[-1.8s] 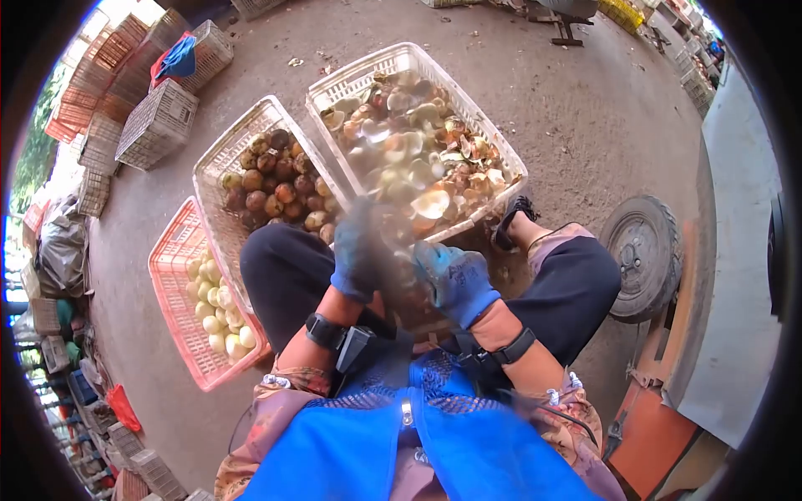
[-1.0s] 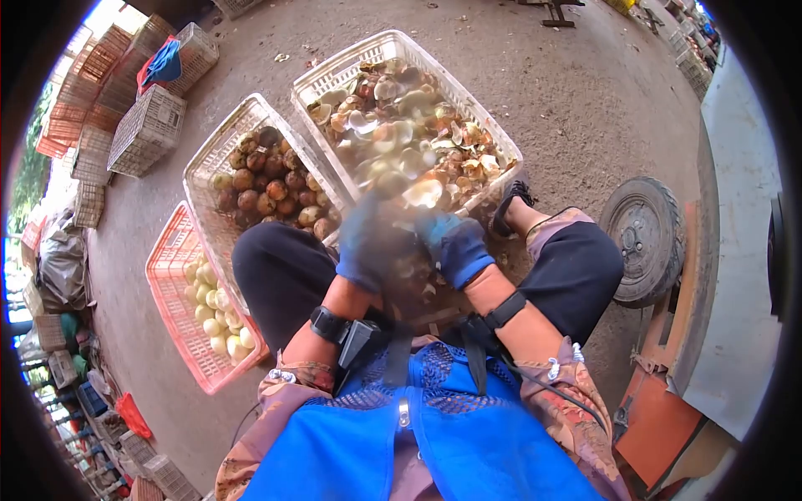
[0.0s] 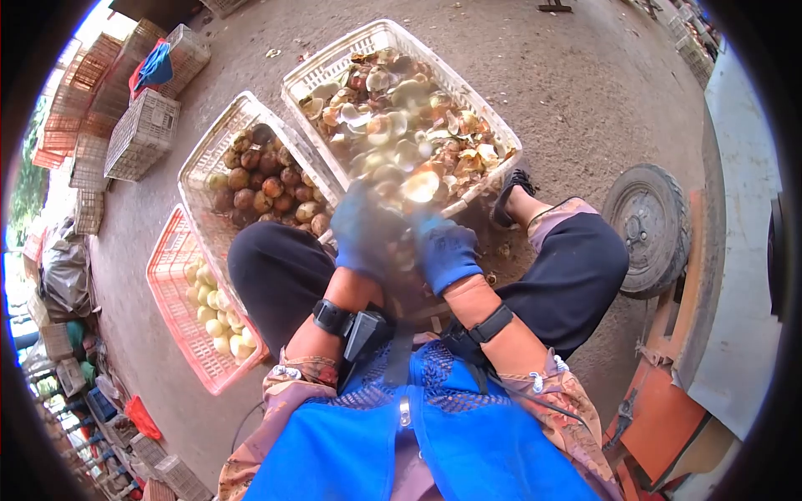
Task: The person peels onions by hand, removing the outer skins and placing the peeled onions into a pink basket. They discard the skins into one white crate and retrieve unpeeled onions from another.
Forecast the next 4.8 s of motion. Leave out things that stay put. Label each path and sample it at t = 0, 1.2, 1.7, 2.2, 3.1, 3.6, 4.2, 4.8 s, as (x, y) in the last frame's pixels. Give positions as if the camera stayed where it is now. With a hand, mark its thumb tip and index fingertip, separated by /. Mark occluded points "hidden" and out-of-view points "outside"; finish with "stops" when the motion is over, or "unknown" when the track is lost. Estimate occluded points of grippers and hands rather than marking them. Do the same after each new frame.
onion: (386, 207) (395, 193) (391, 196) (387, 204) (392, 203) (394, 203) (407, 193) (413, 193)
small wooden-handled knife: hidden (414, 214) (421, 230) (420, 232) (419, 235) hidden hidden hidden
left hand: (382, 187)/(377, 186) (373, 171)/(390, 162) (381, 174)/(394, 160) (390, 188)/(389, 174) (377, 181)/(395, 186) (381, 181)/(389, 179) (387, 176)/(405, 173) (412, 216)/(411, 192)
right hand: (414, 232)/(419, 216) (418, 211)/(409, 201) (415, 225)/(422, 200) (421, 242)/(417, 226) (427, 245)/(420, 224) (436, 228)/(431, 213) (426, 218)/(427, 212) (448, 183)/(456, 163)

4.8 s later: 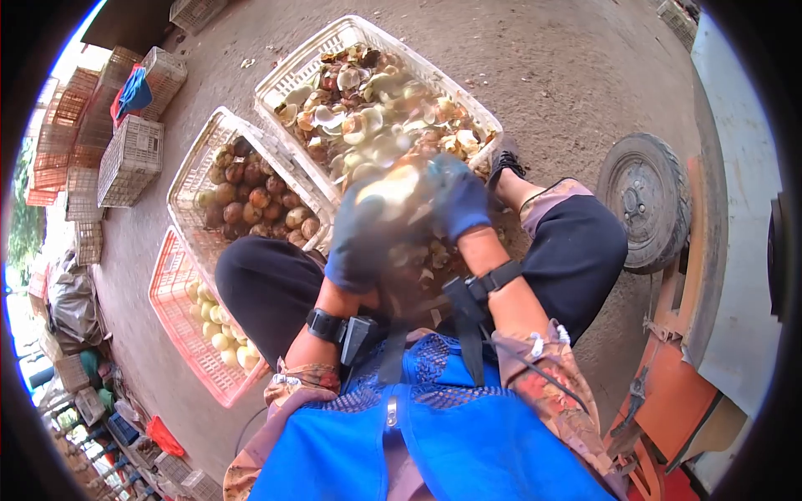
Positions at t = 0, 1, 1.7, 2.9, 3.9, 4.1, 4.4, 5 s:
onion: (388, 192) (376, 195) (369, 210) (366, 208) (371, 194) (381, 196) (387, 199) (393, 202)
small wooden-handled knife: hidden (398, 224) hidden hidden (398, 208) (400, 204) (402, 199) (407, 189)
left hand: (390, 216)/(387, 190) (378, 197)/(378, 174) (351, 199)/(357, 195) (341, 197)/(348, 192) (351, 187)/(358, 176) (368, 190)/(374, 175) (379, 194)/(381, 179) (389, 202)/(384, 185)
right hand: (425, 176)/(432, 154) (405, 208)/(401, 204) (388, 243)/(388, 236) (398, 235)/(403, 226) (399, 204)/(399, 192) (399, 212)/(398, 198) (400, 218)/(399, 199) (406, 205)/(398, 207)

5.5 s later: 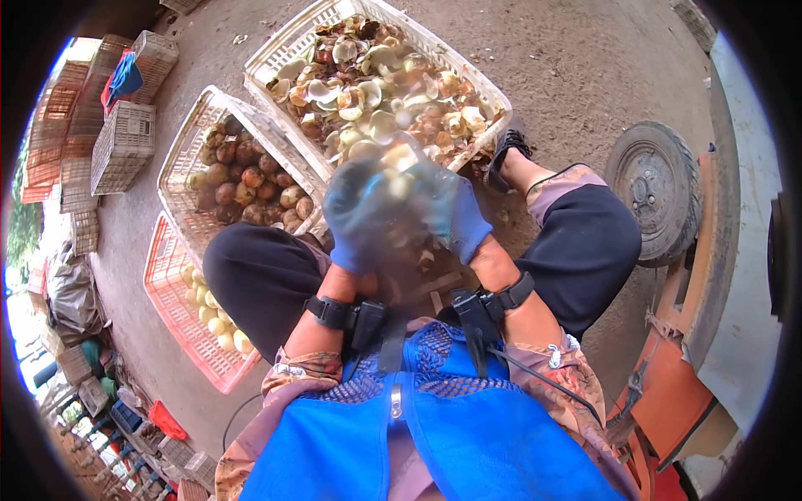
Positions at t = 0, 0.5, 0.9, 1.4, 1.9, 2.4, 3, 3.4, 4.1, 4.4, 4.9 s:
onion: (396, 183) (382, 177) (388, 194) (387, 190) (393, 201) (395, 200) (406, 199) (392, 185) (391, 184) (390, 196) (386, 173)
small wooden-handled knife: (421, 167) (421, 166) (426, 170) (429, 167) (452, 157) (426, 194) (455, 165) (477, 143) (425, 173) (442, 158) (466, 139)
left hand: (382, 179)/(379, 161) (382, 190)/(382, 162) (395, 205)/(394, 183) (385, 187)/(396, 175) (404, 223)/(400, 181) (403, 211)/(407, 194) (398, 208)/(404, 194) (393, 206)/(380, 173) (391, 201)/(384, 181) (390, 214)/(395, 194) (391, 195)/(390, 167)
right hand: (410, 199)/(405, 191) (407, 201)/(403, 194) (415, 195)/(414, 193) (422, 188)/(412, 179) (439, 179)/(435, 161) (416, 208)/(411, 194) (414, 207)/(414, 192) (446, 152)/(442, 146) (413, 192)/(414, 174) (403, 208)/(402, 189) (441, 154)/(441, 143)

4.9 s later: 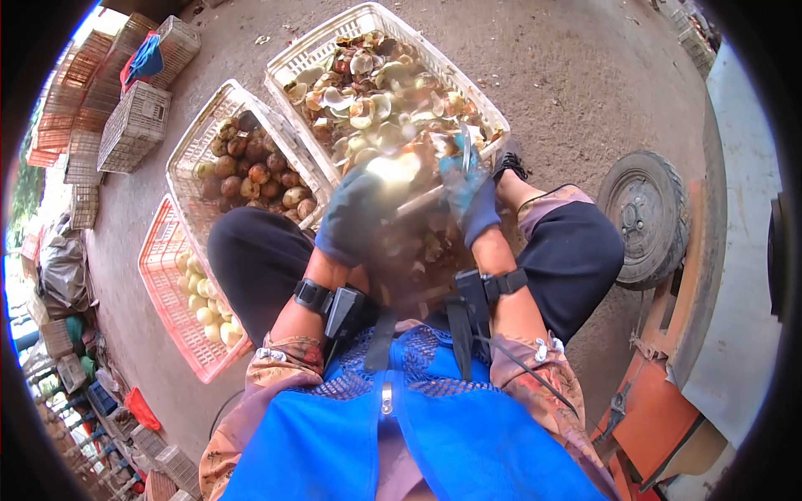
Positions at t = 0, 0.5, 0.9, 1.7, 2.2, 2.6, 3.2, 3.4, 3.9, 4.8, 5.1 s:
onion: (390, 174) (398, 194) (402, 199) (402, 186) (394, 184) (344, 186) hidden hidden hidden hidden hidden
onion: hidden hidden hidden hidden hidden hidden hidden hidden hidden (197, 207) (285, 182)
small wooden-handled knife: (465, 153) hidden hidden (432, 222) (416, 197) (392, 177) (450, 187) (460, 219) (452, 231) (359, 206) (345, 205)
left hand: (392, 195)/(394, 170) (389, 205)/(398, 182) (401, 219)/(400, 185) (377, 186)/(382, 170) (404, 188)/(395, 161) (316, 160)/(336, 156) (172, 277)/(176, 269) (234, 225)/(233, 220) (272, 269)/(277, 246) (167, 207)/(193, 181) (255, 173)/(283, 153)
right hand: (441, 165)/(442, 155) (399, 209)/(406, 169) (394, 211)/(397, 186) (435, 171)/(421, 174) (395, 180)/(400, 160) (371, 143)/(373, 126) (440, 144)/(427, 148) (443, 182)/(437, 182) (434, 213)/(438, 208) (358, 218)/(349, 199) (365, 225)/(352, 195)

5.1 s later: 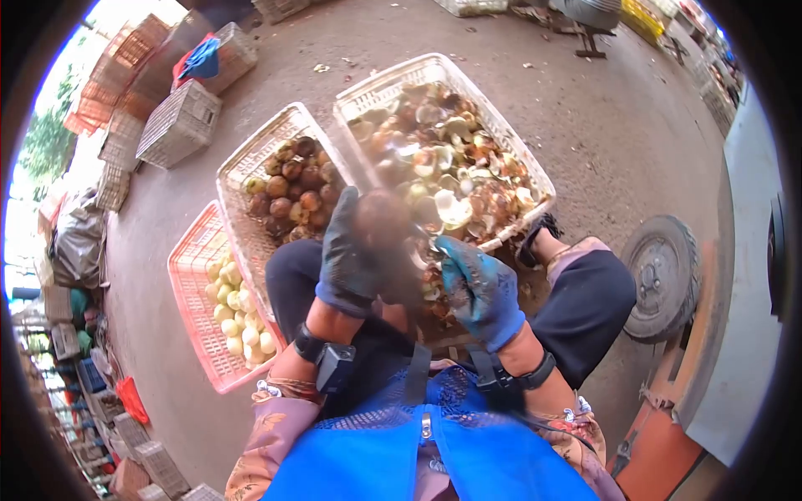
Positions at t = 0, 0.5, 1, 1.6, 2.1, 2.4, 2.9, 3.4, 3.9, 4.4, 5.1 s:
onion: (381, 218) (433, 225) (450, 228) (437, 235) (433, 234) (440, 234) (441, 233) (444, 232) (451, 230) (455, 227) (445, 229)
small wooden-handled knife: (434, 248) (445, 253) (472, 232) (461, 255) (448, 263) (448, 259) (458, 262) hidden hidden hidden hidden
left hand: (358, 204)/(380, 190) (451, 246)/(424, 197) (441, 220)/(447, 207) (437, 229)/(441, 214) (442, 247)/(430, 211) (438, 229)/(437, 201) (436, 238)/(434, 194) (433, 231)/(435, 195) (438, 234)/(446, 204) (450, 221)/(450, 207) (444, 233)/(439, 210)
right hand: (449, 267)/(442, 240) (453, 270)/(457, 242) (472, 244)/(468, 234) (461, 258)/(462, 248) (450, 274)/(456, 254) (453, 270)/(460, 256) (461, 274)/(459, 251) (458, 266)/(463, 257) (457, 263)/(467, 255) (454, 256)/(458, 252) (458, 266)/(459, 256)

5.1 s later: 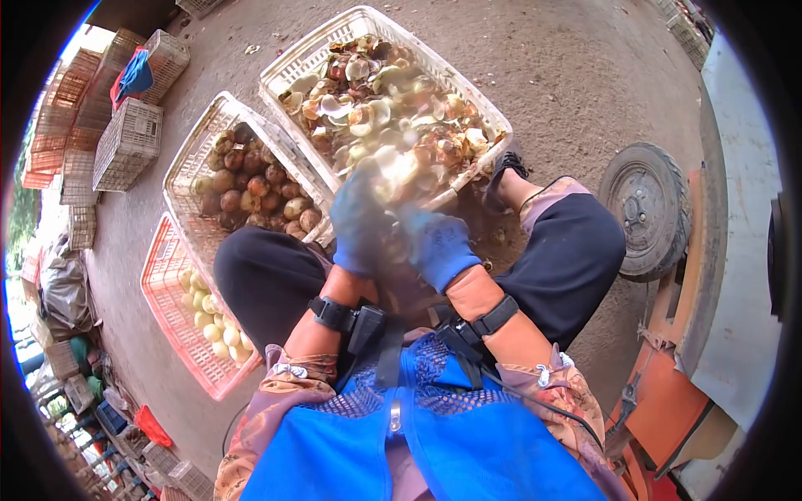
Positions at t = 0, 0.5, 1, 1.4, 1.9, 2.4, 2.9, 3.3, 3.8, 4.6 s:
onion: (383, 192) (390, 191) (397, 191) (404, 189) (409, 195) (402, 175) (379, 190) (377, 190) (394, 188) (403, 179)
small wooden-handled knife: hidden hidden hidden hidden (448, 168) (433, 191) (408, 223) (404, 223) (416, 202) (434, 172)
left hand: (384, 196)/(373, 172) (387, 185)/(380, 168) (405, 188)/(388, 179) (405, 195)/(399, 170) (405, 210)/(407, 185) (397, 193)/(395, 157) (354, 170)/(371, 158) (354, 165)/(373, 158) (387, 181)/(376, 160) (405, 181)/(404, 166)
right hand: (408, 229)/(408, 217) (400, 229)/(407, 219) (418, 217)/(421, 209) (425, 199)/(414, 194) (437, 178)/(430, 179) (410, 200)/(419, 162) (411, 224)/(416, 193) (418, 236)/(410, 211) (399, 231)/(413, 213) (418, 198)/(418, 191)

